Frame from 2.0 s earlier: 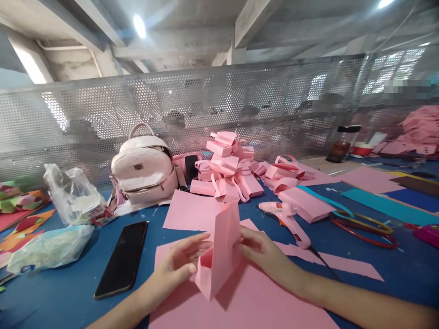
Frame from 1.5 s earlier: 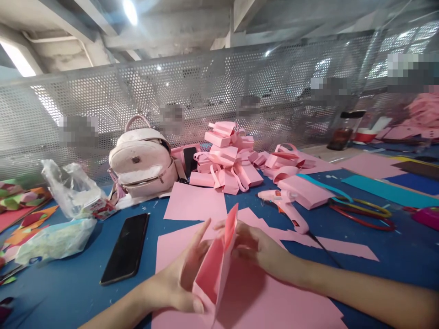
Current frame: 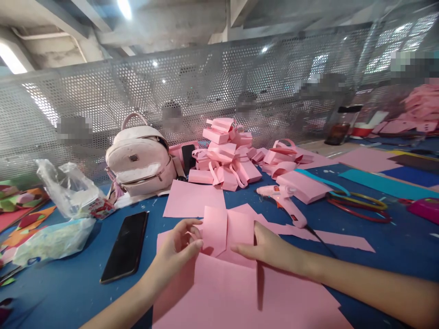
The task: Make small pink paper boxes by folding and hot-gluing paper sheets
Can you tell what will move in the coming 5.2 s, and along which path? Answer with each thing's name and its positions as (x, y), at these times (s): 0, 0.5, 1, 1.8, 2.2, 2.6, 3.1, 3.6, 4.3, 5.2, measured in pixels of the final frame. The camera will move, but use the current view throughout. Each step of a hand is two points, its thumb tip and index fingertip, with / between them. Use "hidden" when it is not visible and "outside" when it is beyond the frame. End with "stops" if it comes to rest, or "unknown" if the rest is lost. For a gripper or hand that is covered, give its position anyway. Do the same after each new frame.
folded pink paper box: (226, 256) (219, 287) (213, 259) (221, 228) (216, 215) (214, 216) (224, 254) (222, 257) (210, 224) (207, 223)
left hand: (204, 237)/(203, 225) (208, 289)/(218, 263) (212, 259)/(203, 255) (221, 265)/(228, 258) (207, 234)/(208, 228) (199, 228)/(201, 229) (200, 247)/(201, 253) (204, 253)/(205, 258) (193, 221)/(178, 193) (202, 232)/(203, 233)
right hand: (229, 247)/(223, 232) (224, 284)/(208, 269) (229, 258)/(232, 249) (229, 253)/(219, 234) (239, 232)/(231, 199) (230, 227)/(230, 236) (251, 242)/(226, 236) (239, 246)/(238, 256) (220, 216)/(218, 192) (218, 231)/(215, 224)

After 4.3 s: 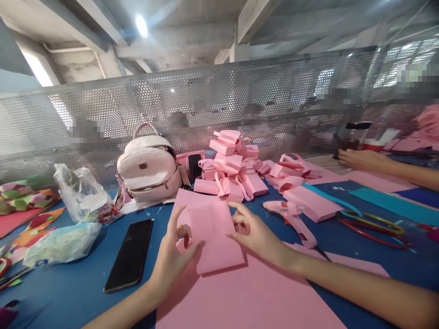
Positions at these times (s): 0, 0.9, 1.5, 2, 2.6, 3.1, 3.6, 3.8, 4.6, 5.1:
folded pink paper box: (215, 238) (212, 236) (213, 237) (212, 237) (212, 237) (211, 235) (212, 236) (212, 236) (208, 258) (214, 281)
left hand: (198, 233)/(184, 204) (207, 246)/(209, 246) (205, 244)/(208, 252) (215, 249)/(215, 259) (205, 249)/(205, 259) (202, 248)/(202, 258) (206, 251)/(196, 261) (206, 254)/(197, 262) (211, 322)/(214, 259) outside/(226, 240)
right hand: (225, 230)/(224, 204) (224, 245)/(220, 238) (226, 247)/(221, 244) (217, 242)/(223, 253) (223, 242)/(229, 246) (228, 235)/(231, 239) (228, 236)/(232, 240) (228, 235)/(232, 240) (231, 237)/(230, 244) (225, 250)/(214, 236)

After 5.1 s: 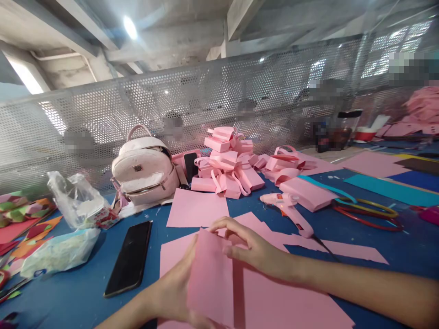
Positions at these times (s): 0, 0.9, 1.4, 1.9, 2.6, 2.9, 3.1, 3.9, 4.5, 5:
folded pink paper box: (212, 277) (226, 265) (217, 257) (211, 240) (205, 241) (204, 240) (204, 240) (205, 240) (208, 236) (208, 235)
left hand: outside/(223, 236) (218, 317)/(205, 224) (203, 291)/(192, 211) unknown
right hand: (221, 246)/(211, 232) (230, 230)/(233, 235) (228, 237)/(227, 240) (227, 236)/(229, 238) (224, 238)/(226, 238) (224, 241)/(220, 238) (224, 241)/(222, 239) (223, 240)/(227, 242) (222, 238)/(228, 242) (213, 247)/(219, 254)

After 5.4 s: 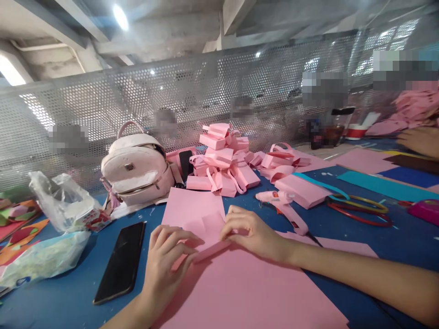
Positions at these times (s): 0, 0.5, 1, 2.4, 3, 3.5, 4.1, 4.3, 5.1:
folded pink paper box: (208, 239) (205, 233) (204, 227) (208, 248) (206, 253) (207, 259) (206, 282) (206, 276) (230, 267)
left hand: (192, 245)/(197, 254) (189, 243)/(191, 251) (184, 244)/(184, 217) unknown
right hand: (219, 235)/(221, 243) (222, 231)/(220, 228) (225, 219)/(222, 209) (225, 303)/(210, 212) (229, 313)/(213, 208) (223, 281)/(211, 211) (220, 252)/(217, 252) (221, 234)/(220, 243) (221, 225)/(213, 224)

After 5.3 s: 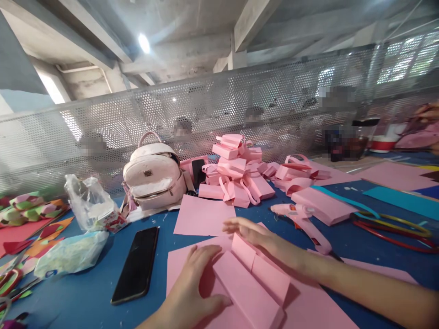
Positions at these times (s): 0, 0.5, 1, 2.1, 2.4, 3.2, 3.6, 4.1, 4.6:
folded pink paper box: (251, 281) (234, 260) (236, 295) (229, 262) (224, 265) (221, 265) (219, 251) (227, 263) (232, 291)
left hand: (228, 303)/(224, 250) (221, 270)/(219, 235) (223, 328)/(227, 233) (226, 292)/(212, 232) (226, 295)/(210, 233) (210, 265)/(215, 239) (197, 242)/(202, 229) (203, 245)/(210, 266) (219, 264)/(208, 289)
right hand: (239, 228)/(227, 225) (250, 234)/(245, 242) (244, 250)/(233, 262) (234, 297)/(225, 234) (235, 281)/(224, 239) (232, 270)/(220, 238) (235, 263)/(224, 230) (234, 238)/(258, 247) (235, 275)/(246, 279)

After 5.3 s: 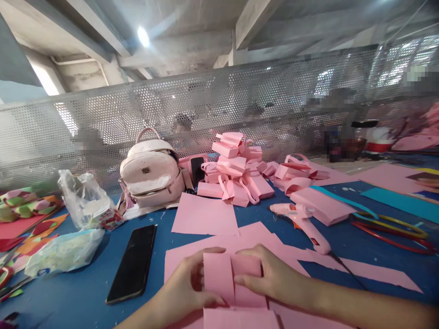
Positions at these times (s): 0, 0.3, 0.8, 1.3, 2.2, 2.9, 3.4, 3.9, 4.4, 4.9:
folded pink paper box: (234, 294) (234, 295) (228, 290) (229, 291) (222, 268) (223, 272) (225, 269) (228, 283) (229, 282) (222, 273)
left hand: (230, 310)/(227, 254) (226, 306)/(231, 282) (216, 278)/(218, 274) (212, 282)/(208, 284) (201, 247)/(198, 257) (204, 245)/(208, 250) (206, 272)/(224, 257) (209, 289)/(228, 255) (218, 314)/(229, 260) (220, 301)/(220, 252)
right hand: (235, 278)/(244, 280) (232, 282)/(254, 279) (241, 278)/(248, 278) (245, 280)/(254, 271) (232, 245)/(242, 250) (234, 245)/(233, 253) (244, 256)/(222, 255) (244, 265)/(214, 257) (255, 290)/(219, 255) (239, 298)/(215, 249)

